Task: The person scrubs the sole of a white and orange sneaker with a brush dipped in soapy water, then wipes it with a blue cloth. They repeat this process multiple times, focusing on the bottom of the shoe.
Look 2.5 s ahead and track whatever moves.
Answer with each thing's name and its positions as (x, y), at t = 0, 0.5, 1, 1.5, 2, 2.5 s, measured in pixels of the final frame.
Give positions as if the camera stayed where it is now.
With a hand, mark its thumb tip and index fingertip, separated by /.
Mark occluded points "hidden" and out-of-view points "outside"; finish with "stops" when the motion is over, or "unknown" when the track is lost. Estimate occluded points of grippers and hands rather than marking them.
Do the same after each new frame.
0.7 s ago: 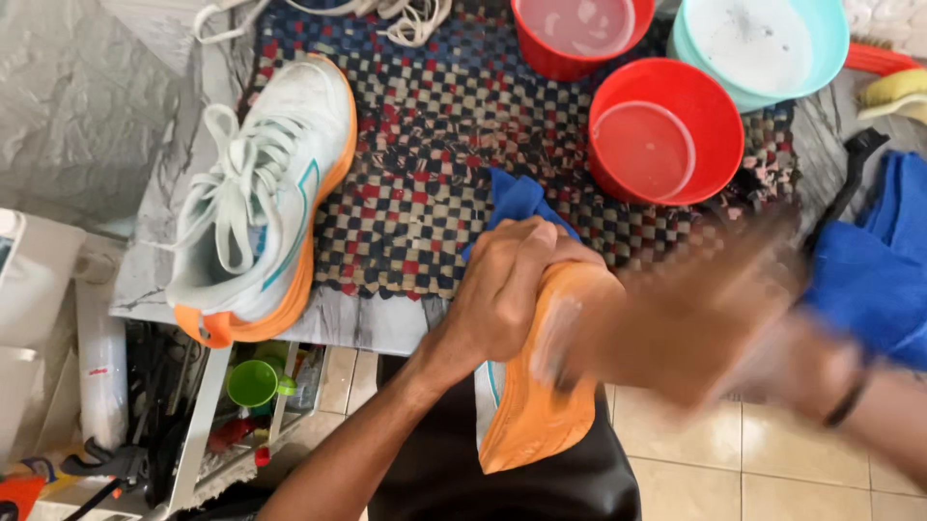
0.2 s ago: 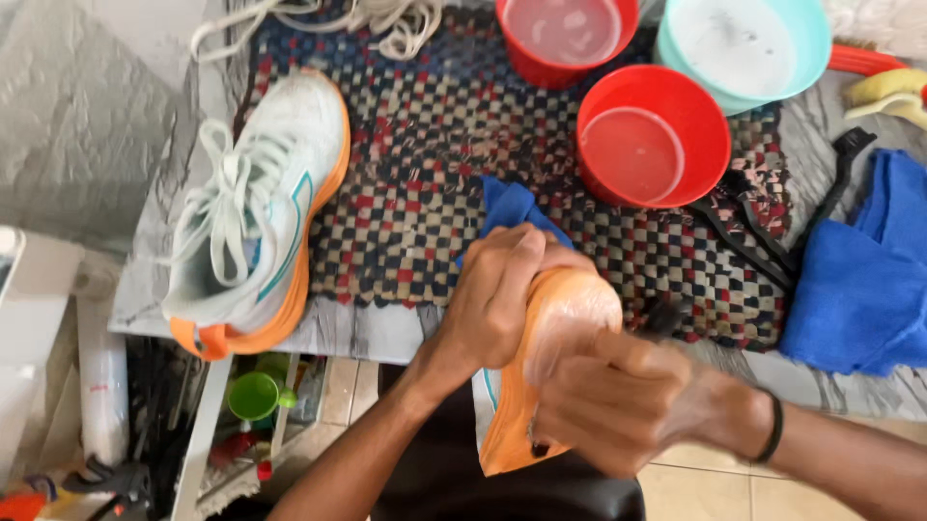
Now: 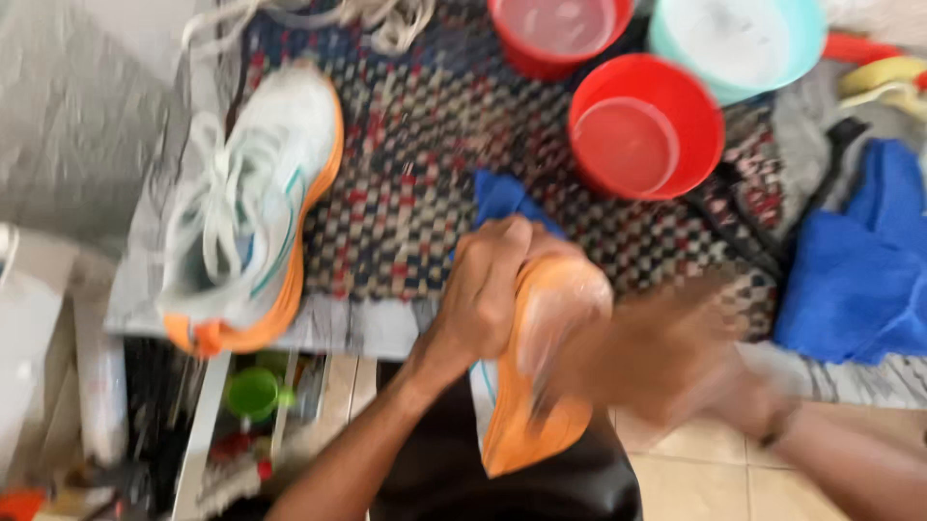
white sneaker with soapy orange sole: (533, 362) (558, 360) (568, 376) (562, 381) (568, 387) (576, 381)
black scrubbing brush: (623, 352) (676, 308) (659, 348) (651, 354) (847, 203) (847, 203)
left hand: (520, 232)/(582, 279) (514, 247)/(579, 268) stops
right hand: (676, 280)/(777, 261) (692, 301)/(715, 325) (653, 324)/(661, 376) (642, 328)/(678, 337) (887, 217)/outside (926, 323)/outside

